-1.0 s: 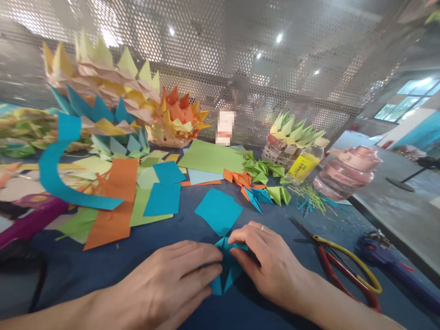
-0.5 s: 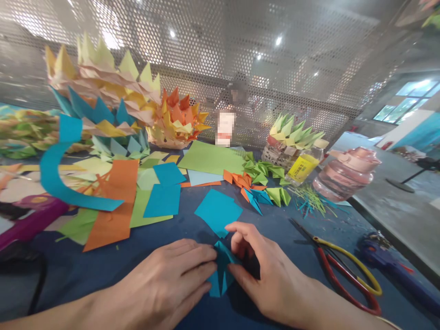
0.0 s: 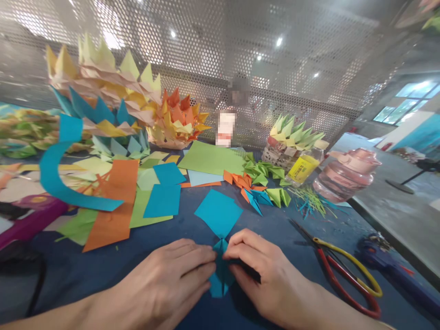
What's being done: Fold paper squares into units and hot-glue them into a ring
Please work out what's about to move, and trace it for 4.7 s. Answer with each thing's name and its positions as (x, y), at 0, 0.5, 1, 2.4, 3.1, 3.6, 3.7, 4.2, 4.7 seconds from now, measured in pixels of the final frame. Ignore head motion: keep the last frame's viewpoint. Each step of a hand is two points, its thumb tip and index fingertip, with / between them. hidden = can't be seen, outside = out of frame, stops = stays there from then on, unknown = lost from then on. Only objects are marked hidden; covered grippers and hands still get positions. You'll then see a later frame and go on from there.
teal folded paper unit: (221, 268) (221, 270) (220, 262) (216, 257) (215, 252) (215, 253) (215, 254) (219, 258) (219, 257)
left hand: (213, 277)/(223, 273) (215, 287)/(220, 263) (200, 270)/(218, 265) (210, 270)/(215, 277) (203, 281)/(213, 271) (207, 275)/(209, 280) (207, 272)/(208, 279) (207, 275)/(209, 277) (206, 279)/(209, 279)
right hand: (232, 264)/(222, 265) (237, 270)/(220, 268) (234, 260)/(224, 265) (223, 275)/(221, 287) (221, 262)/(227, 273) (219, 266)/(224, 269) (222, 267)/(221, 263) (231, 267)/(223, 247) (234, 248)/(226, 232)

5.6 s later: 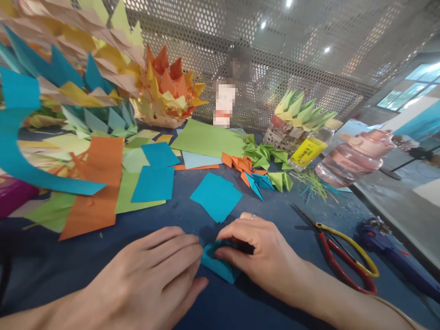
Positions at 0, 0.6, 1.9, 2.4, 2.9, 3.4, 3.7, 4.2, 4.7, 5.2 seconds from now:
teal folded paper unit: (219, 263) (222, 273) (224, 278) (223, 276) (225, 272) (231, 272) (229, 278) (227, 278) (228, 263) (229, 266)
left hand: (201, 269)/(203, 271) (206, 279)/(206, 273) (205, 285)/(209, 258) (210, 292)/(209, 260) (211, 286)/(209, 260) (201, 288)/(215, 266) (209, 285)/(225, 279) (225, 287)/(221, 279) (219, 271)/(224, 281) (219, 271)/(231, 273)
right hand: (213, 249)/(217, 246) (225, 250)/(212, 253) (225, 267)/(217, 266) (232, 275)/(219, 265) (243, 266)/(239, 273) (249, 267)/(238, 267) (245, 282)/(241, 281) (234, 286)/(245, 284) (232, 273)/(245, 283) (233, 281)/(243, 281)

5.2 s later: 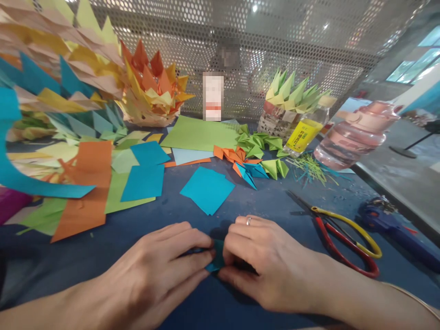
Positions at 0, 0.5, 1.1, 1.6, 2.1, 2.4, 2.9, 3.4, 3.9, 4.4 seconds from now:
left hand: (204, 261)/(218, 262) (204, 255)/(210, 267) (206, 246)/(207, 261) (206, 245)/(210, 258) (209, 251)/(211, 259) (208, 254)/(209, 259) (208, 251)/(207, 258) (206, 248)/(212, 259) (197, 280)/(199, 294) (189, 283)/(204, 275)
right hand: (222, 270)/(232, 269) (225, 267)/(231, 269) (227, 266)/(227, 255) (224, 250)/(225, 253) (228, 267)/(231, 259) (230, 263)/(230, 258) (231, 261)/(231, 259) (230, 262)/(229, 256) (234, 259)/(227, 255) (220, 239)/(224, 237)

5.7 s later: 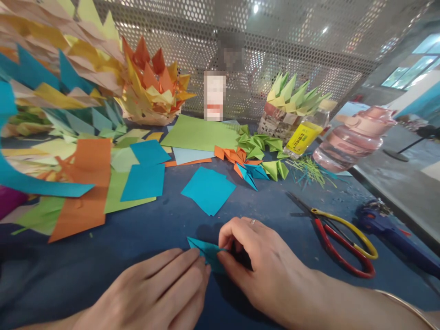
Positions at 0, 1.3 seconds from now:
teal folded paper unit: (210, 255) (214, 267)
left hand: (187, 289)/(204, 283) (191, 326)/(211, 309)
right hand: (224, 251)/(221, 252) (223, 270)/(224, 281)

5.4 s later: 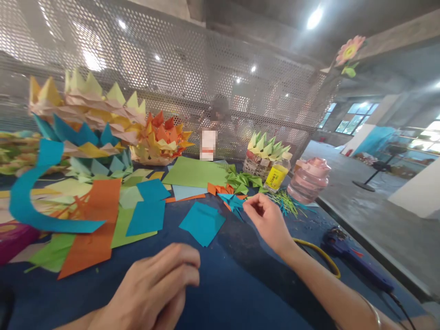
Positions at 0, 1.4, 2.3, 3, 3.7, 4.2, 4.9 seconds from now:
teal paper square: (202, 223) (202, 222) (207, 223) (208, 224) (197, 230) (200, 237) (205, 244)
left hand: (179, 265)/(197, 275) (187, 236)/(197, 233) (189, 238)/(200, 221) (199, 234)/(206, 214) (195, 225)/(193, 219) (197, 235)/(194, 229) (201, 246)/(200, 238)
right hand: (244, 203)/(246, 209) (214, 230)/(222, 221) (214, 231)/(218, 214) (213, 232)/(219, 215) (227, 228)/(215, 215) (206, 254)/(205, 238) (214, 239)/(220, 237)

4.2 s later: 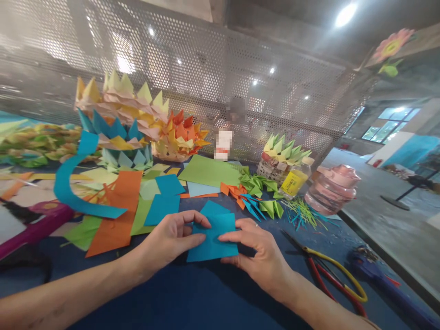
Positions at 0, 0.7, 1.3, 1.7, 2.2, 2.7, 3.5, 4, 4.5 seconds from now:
teal paper square: (214, 237) (219, 245) (217, 248) (217, 250) (212, 255) (210, 256) (212, 257) (209, 260) (219, 247)
left hand: (211, 235)/(208, 229) (214, 246)/(213, 238) (212, 247)/(209, 244) (212, 252)/(211, 247) (212, 262)/(205, 275) (211, 263)/(197, 277) (213, 259)/(197, 277) (207, 272)/(196, 278) (210, 252)/(198, 263)
right hand: (219, 256)/(218, 239) (227, 241)/(234, 240) (224, 240)/(234, 254) (225, 243)/(230, 256) (221, 255)/(224, 264) (218, 266)/(218, 256) (223, 266)/(223, 246) (220, 265)/(220, 253) (228, 253)/(228, 240)

